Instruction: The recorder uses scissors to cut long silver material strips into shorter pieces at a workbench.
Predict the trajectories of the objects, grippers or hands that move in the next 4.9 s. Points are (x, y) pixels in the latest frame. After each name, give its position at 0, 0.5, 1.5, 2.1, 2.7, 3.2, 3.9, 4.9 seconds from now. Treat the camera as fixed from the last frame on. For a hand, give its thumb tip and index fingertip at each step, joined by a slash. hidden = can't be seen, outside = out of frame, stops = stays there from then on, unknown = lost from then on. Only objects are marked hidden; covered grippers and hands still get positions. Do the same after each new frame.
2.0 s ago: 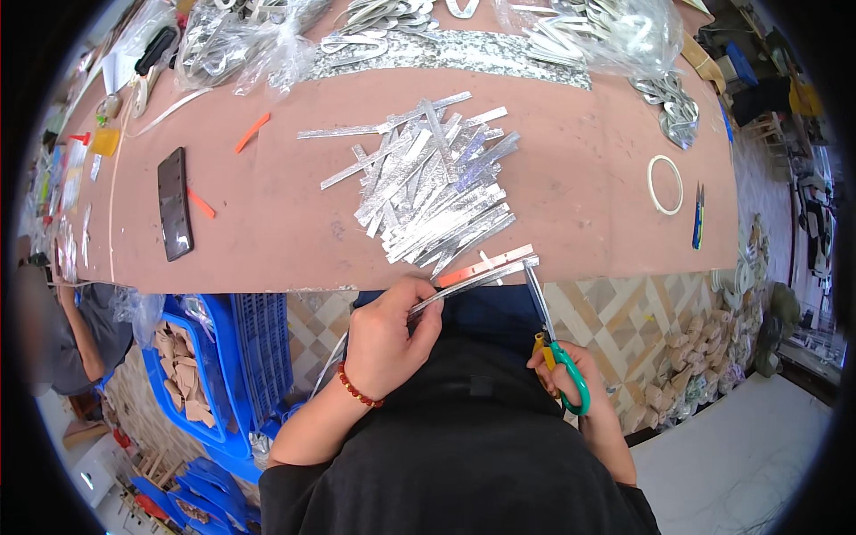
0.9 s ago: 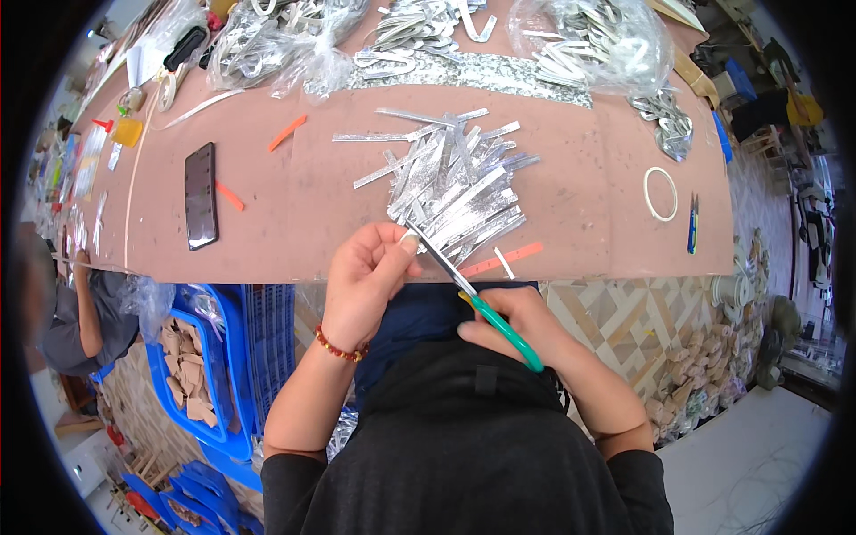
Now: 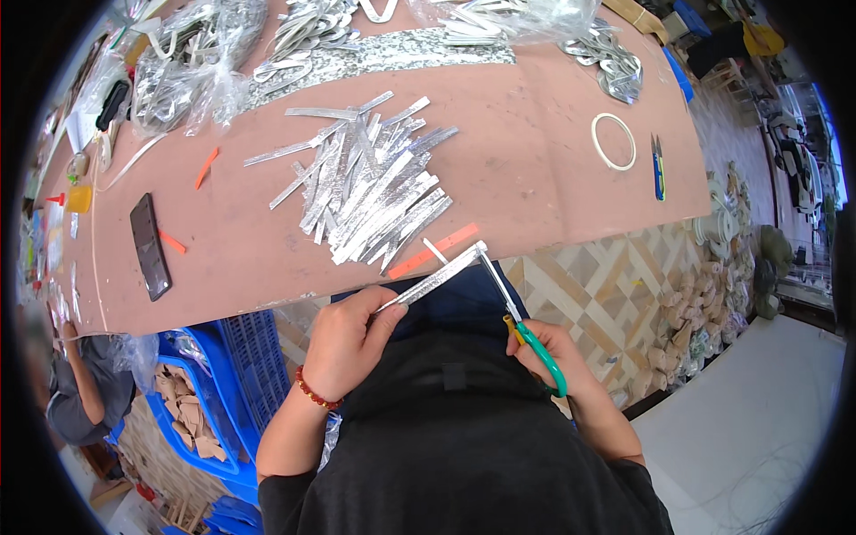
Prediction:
green and yellow handled scissors: (519, 322) (516, 317) (460, 318) (423, 299) (497, 347) (517, 319) (524, 318) (421, 297)
bunch of long silver strips: (431, 281) (426, 275) (395, 215) (324, 245) (421, 296) (427, 275) (428, 274) (336, 258)
left hand: (401, 316)/(396, 310) (393, 302)/(388, 296) (366, 274)/(370, 270) (325, 260)/(330, 255) (418, 315)/(414, 289) (397, 307)/(392, 301) (396, 300)/(390, 295) (341, 261)/(347, 261)
right hand: (512, 354)/(517, 356) (509, 344)/(513, 354) (461, 373)/(475, 326) (421, 355)/(451, 332) (495, 391)/(512, 365) (511, 347)/(508, 349) (516, 346)/(516, 356) (414, 341)/(448, 316)

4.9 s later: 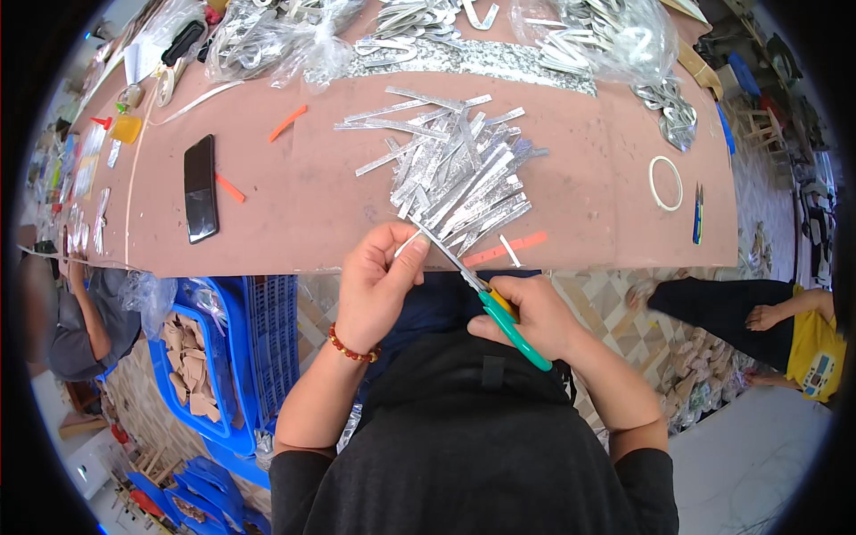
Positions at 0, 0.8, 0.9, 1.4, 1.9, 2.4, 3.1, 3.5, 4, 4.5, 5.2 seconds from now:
green and yellow handled scissors: (481, 292) (533, 346) (532, 347) (571, 341) (560, 332) (561, 329) (567, 329) (521, 315) (484, 290) (533, 341) (566, 334)
bunch of long silver strips: (415, 238) (479, 275) (486, 279) (495, 297) (492, 272) (490, 269) (496, 268) (466, 188) (414, 231) (458, 282) (504, 277)
left hand: (420, 241)/(424, 243) (469, 281)/(488, 255) (475, 285)/(493, 258) (459, 333)/(465, 329) (451, 295)/(450, 293) (454, 291)/(450, 286) (457, 286)/(450, 285) (432, 241)/(436, 243) (415, 242)/(422, 237) (462, 295)/(457, 249) (465, 302)/(459, 304)
right hand: (470, 332)/(501, 314) (523, 401)/(544, 357) (520, 397)/(545, 361) (558, 372)/(562, 370) (549, 360)/(555, 367) (552, 354)/(555, 364) (557, 355)/(556, 359) (505, 364)/(521, 313) (477, 335)/(506, 315) (523, 406)/(543, 342) (550, 366)/(555, 361)

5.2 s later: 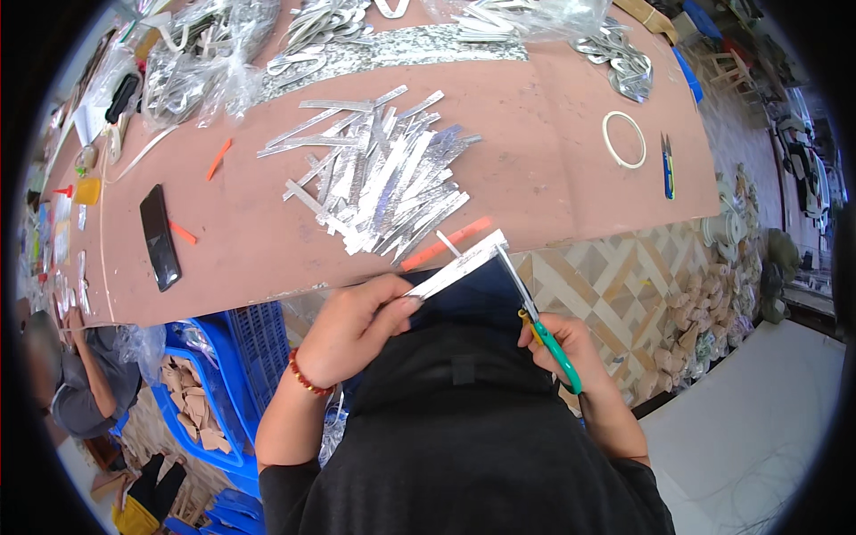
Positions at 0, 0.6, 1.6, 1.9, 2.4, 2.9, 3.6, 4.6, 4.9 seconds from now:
green and yellow handled scissors: (535, 318) (526, 311) (461, 303) (432, 285) (491, 337) (530, 325) (524, 318) stops
bunch of long silver strips: (452, 272) (438, 266) (393, 191) (352, 246) (398, 282) (443, 279) (436, 267) stops
left hand: (414, 305)/(410, 307) (403, 294)/(397, 290) (361, 260)/(368, 257) (352, 253)/(357, 252) (396, 296)/(391, 261) (407, 315)/(401, 320) (408, 295)/(400, 292) stops
right hand: (523, 354)/(529, 348) (521, 342)/(520, 344) (459, 366)/(473, 313) (424, 333)/(450, 305) (491, 405)/(497, 344) (522, 367)/(529, 359) (517, 347)/(517, 356) (529, 339)/(520, 353) (528, 340)/(520, 352)

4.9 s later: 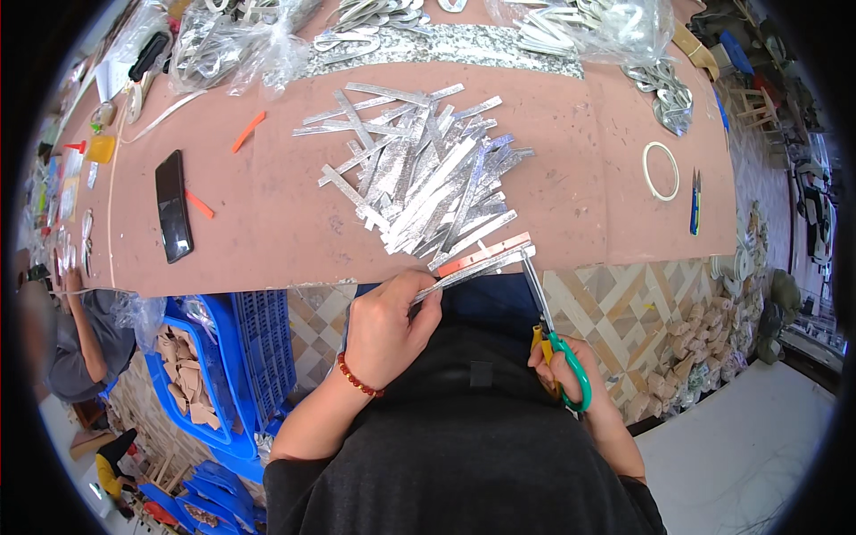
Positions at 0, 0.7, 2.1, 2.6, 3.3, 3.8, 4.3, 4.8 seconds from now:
green and yellow handled scissors: (550, 330) (469, 298) (555, 329) (551, 326) (558, 322) (484, 307) (454, 300) (515, 350)
bunch of long silver strips: (471, 273) (395, 242) (472, 277) (470, 273) (476, 270) (445, 208) (377, 230) (450, 294)
left hand: (432, 297)/(428, 289) (395, 253)/(402, 252) (436, 304)/(431, 299) (431, 297)/(426, 291) (436, 292)/(428, 286) (409, 259)/(419, 254) (374, 247)/(384, 243) (451, 307)/(453, 251)
right hand: (548, 357)/(536, 366) (464, 355)/(487, 316) (543, 357)/(553, 361) (539, 355)/(550, 360) (546, 356)/(552, 355) (478, 370)/(496, 318) (448, 345)/(479, 326) (511, 405)/(532, 364)

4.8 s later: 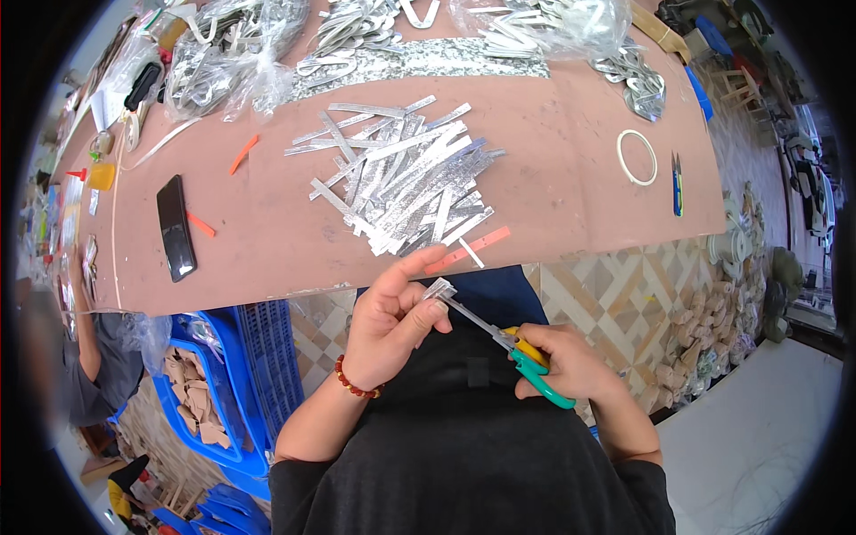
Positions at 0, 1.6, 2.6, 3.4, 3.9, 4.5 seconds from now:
green and yellow handled scissors: (508, 344) (548, 325) (439, 293) (538, 338) (540, 323) (547, 323)
bunch of long silver strips: (437, 290) (459, 271) (371, 249) (456, 285) (456, 271) (458, 272)
left hand: (438, 302)/(437, 250) (426, 295)/(421, 292) (368, 255)/(373, 256) (438, 311)/(439, 295) (424, 298)/(420, 293) (425, 295)/(420, 290)
right hand: (509, 398)/(526, 356) (541, 349)/(539, 358) (433, 344)/(463, 317) (525, 386)/(537, 370) (537, 347)/(538, 360) (542, 348)/(539, 358)

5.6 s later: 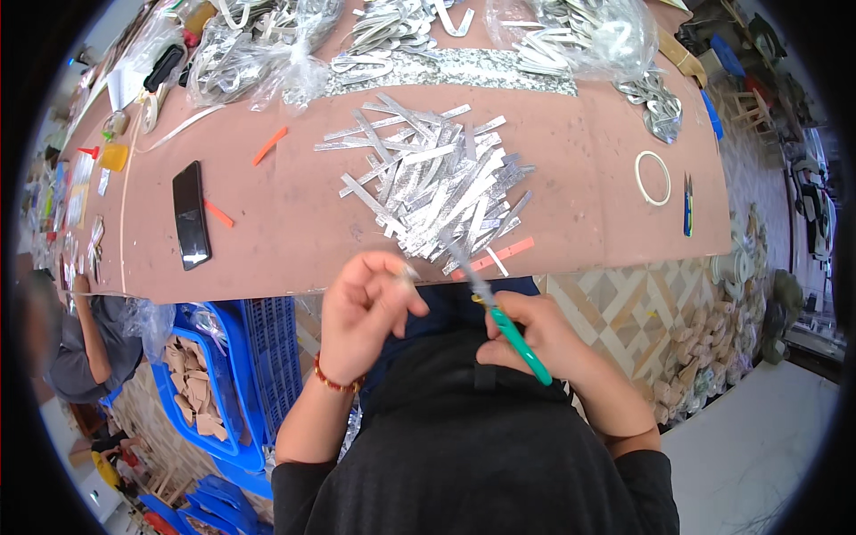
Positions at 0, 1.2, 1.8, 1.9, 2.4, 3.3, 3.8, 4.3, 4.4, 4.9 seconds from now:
green and yellow handled scissors: (492, 308) (683, 106) (540, 339) (498, 360) (513, 292) (547, 347) (538, 356) (543, 337) stops
bunch of long silver strips: (407, 276) outside (383, 443) (402, 427) (467, 339) (488, 293) (492, 301) (479, 281) stops
right hand: (475, 359)/(502, 333) (665, 149)/(662, 124) (505, 396)/(511, 362) (477, 409)/(484, 382) (471, 356)/(484, 319) (541, 408)/(546, 350) (536, 397)/(549, 369) (534, 370)/(534, 361) (532, 369)/(533, 360) (539, 364)/(534, 362)

